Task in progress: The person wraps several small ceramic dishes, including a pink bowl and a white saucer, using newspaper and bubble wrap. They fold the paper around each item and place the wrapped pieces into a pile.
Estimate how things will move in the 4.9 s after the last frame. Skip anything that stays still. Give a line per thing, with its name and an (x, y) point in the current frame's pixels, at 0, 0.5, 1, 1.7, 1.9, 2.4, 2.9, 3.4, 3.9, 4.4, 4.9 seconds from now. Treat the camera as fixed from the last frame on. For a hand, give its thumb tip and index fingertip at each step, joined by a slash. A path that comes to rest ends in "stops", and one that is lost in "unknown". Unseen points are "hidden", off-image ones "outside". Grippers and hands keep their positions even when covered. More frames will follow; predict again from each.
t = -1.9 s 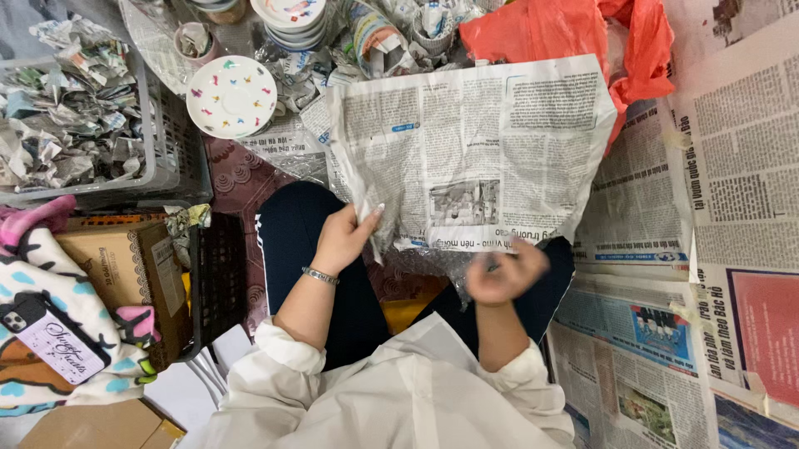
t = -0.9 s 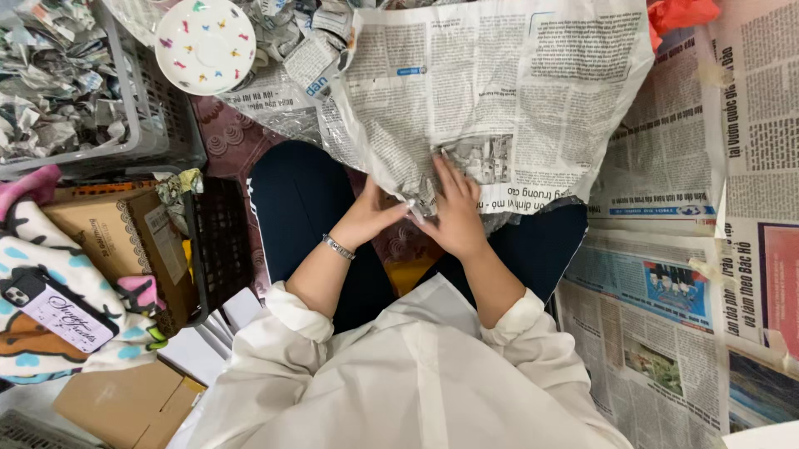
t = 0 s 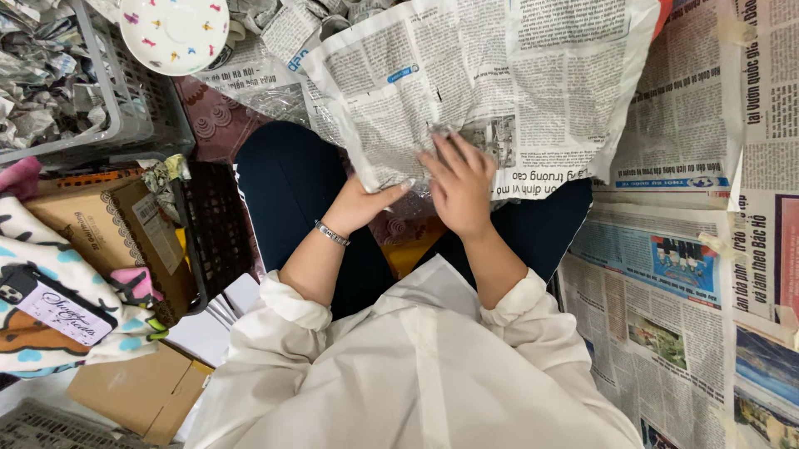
large newspaper sheet: (481, 90) (490, 95) (503, 88) (516, 94) (519, 78) (519, 78) (519, 78) (478, 93) (481, 97) (476, 84) (488, 100)
torn newspaper strip: hidden hidden hidden (505, 200) (500, 162) (407, 175) (414, 193) hidden hidden hidden hidden
left hand: (403, 190)/(407, 167) (389, 169)/(388, 166) (367, 194)/(368, 189) (401, 209)/(402, 203) (417, 195)/(419, 183) (396, 177)/(397, 152) (424, 215)/(436, 210) (389, 163)/(399, 163) (390, 169)/(396, 165) (393, 169)/(384, 151) (360, 72)/(326, 20)
right hand: (437, 174)/(422, 150) (451, 172)/(442, 139) (456, 169)/(441, 137) (414, 224)/(461, 137) (458, 206)/(468, 137) (407, 213)/(405, 194) (402, 228)/(397, 206) (491, 192)/(497, 153) (387, 224)/(371, 189) (542, 169)/(551, 161) (512, 166)/(512, 156)

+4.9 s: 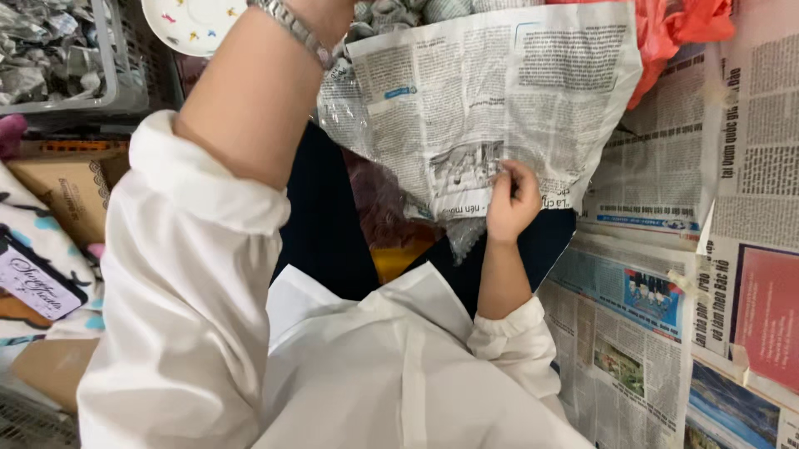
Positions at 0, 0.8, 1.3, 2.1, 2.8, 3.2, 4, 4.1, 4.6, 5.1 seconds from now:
large newspaper sheet: (489, 102) (493, 80) (474, 135) (449, 205) (445, 206) (460, 240) (483, 295) (484, 295) (481, 294) (479, 172)
left hand: (367, 68)/(340, 14) (395, 175)/(380, 137) (379, 165)/(379, 171) (335, 188)/(345, 175) (331, 183)/(342, 169) (331, 179)/(342, 164) (346, 199)/(353, 197) (352, 205)/(356, 199) (356, 208)/(354, 186) (247, 135)/(212, 114)
right hand: (503, 178)/(504, 169) (475, 173)/(476, 160) (560, 172)/(608, 162) (516, 230)/(524, 227) (515, 226)/(524, 223) (535, 229)/(539, 225) (541, 247)/(545, 239) (541, 249)/(552, 239) (538, 247)/(565, 229) (543, 235)/(555, 221)

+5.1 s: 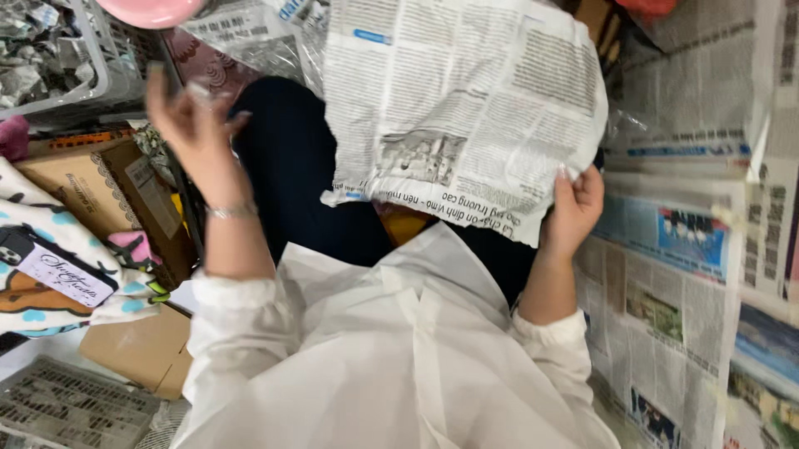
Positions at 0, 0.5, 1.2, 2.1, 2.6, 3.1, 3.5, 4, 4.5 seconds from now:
large newspaper sheet: (462, 112) (466, 118) (465, 106) (467, 98) (470, 98) (466, 98) (467, 101) (495, 144) (532, 215)
pink ceramic dish: (150, 7) outside outside outside outside outside outside (329, 62) (561, 226)
left hand: (215, 101)/(178, 82) outside outside outside outside outside outside (300, 103)/(272, 57) (528, 218)/(525, 181)
right hand: (559, 178)/(573, 160) (558, 178)/(569, 166) (556, 175)/(566, 163) (559, 174)/(569, 163) (560, 175)/(570, 164) (558, 174)/(567, 163) (558, 175)/(567, 163) (577, 219)/(587, 208) (604, 312)/(595, 276)

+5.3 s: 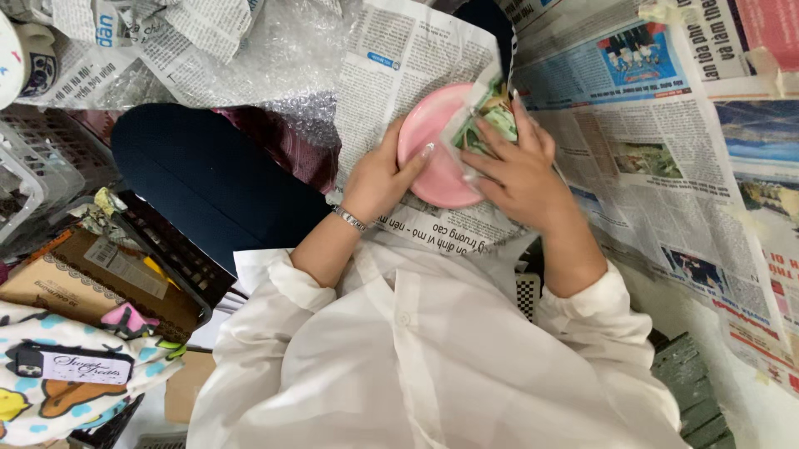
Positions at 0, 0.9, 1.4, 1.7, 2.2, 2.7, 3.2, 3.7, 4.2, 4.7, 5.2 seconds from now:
large newspaper sheet: (424, 125) (427, 117) (421, 119) (414, 124) (414, 115) (427, 111) (415, 99) (414, 102) (410, 108) (417, 112) (447, 119)
pink ceramic dish: (447, 145) (446, 118) (436, 123) (436, 135) (436, 132) (438, 122) (434, 107) (431, 129) (435, 134) (437, 129) (448, 113)
left hand: (427, 158)/(407, 117) (451, 202)/(473, 152) (430, 216)/(433, 189) (383, 241)/(406, 216) (430, 222)/(454, 215) (444, 203)/(453, 190) (447, 177)/(458, 157) (349, 172)/(356, 158) (360, 178)/(369, 187) (412, 203)/(408, 173) (430, 187)/(410, 139)
right hand: (478, 181)/(466, 156) (502, 186)/(486, 176) (468, 149)/(511, 86) (468, 142)/(517, 84) (475, 148)/(468, 110) (490, 186)/(522, 127) (453, 186)/(484, 138) (464, 175)/(489, 133) stops

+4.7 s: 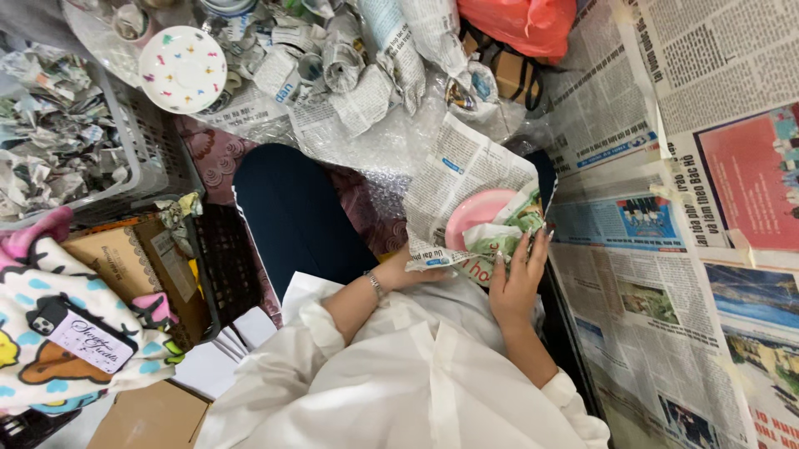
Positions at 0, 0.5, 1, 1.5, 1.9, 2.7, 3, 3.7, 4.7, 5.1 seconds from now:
large newspaper sheet: (472, 202) (496, 212) (484, 211) (474, 218) (488, 229) (476, 229) (469, 239) (462, 260) (464, 250) (475, 265)
pink ceramic dish: (483, 220) (499, 208) (488, 203) (480, 207) hidden hidden hidden hidden hidden hidden
left hand: (441, 272)/(445, 247) (467, 258)/(465, 216) (485, 283)/(480, 224) (451, 202)/(437, 177) (472, 231)/(490, 217) (471, 185)/(464, 166) (477, 191)/(480, 182) (461, 229)/(469, 181) (449, 279)/(474, 272) (451, 305)/(464, 274)
right hand: (500, 258)/(525, 233) (500, 261)/(524, 235) (476, 259)/(519, 229) (472, 258)/(516, 224) (470, 260)/(514, 222) (474, 267)/(480, 231) (476, 268)/(474, 237) (475, 274)/(463, 249) (479, 256)/(467, 225) (496, 238)/(467, 231)

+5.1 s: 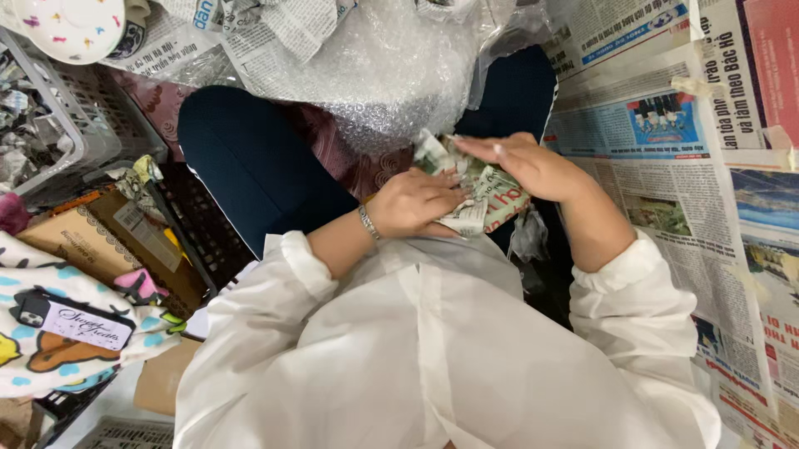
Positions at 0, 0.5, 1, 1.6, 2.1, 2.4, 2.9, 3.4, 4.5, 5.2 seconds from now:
large newspaper sheet: (472, 187) (458, 213) (449, 207) (454, 216) (453, 228) (456, 232) (419, 153) (405, 136) outside outside
left hand: (449, 235)/(460, 199) (421, 194)/(433, 200) (421, 202)/(432, 166) (435, 202)/(440, 207) (433, 220)/(441, 222) (434, 223)/(443, 220) (357, 169)/(348, 115) (352, 131)/(363, 119) outside outside
right hand: (493, 151)/(458, 147) (518, 172)/(503, 150) (461, 218)/(476, 185) (463, 228)/(465, 165) (468, 258)/(447, 212) (475, 265)/(448, 223) (478, 160)/(452, 124) (448, 143)/(429, 110) outside outside

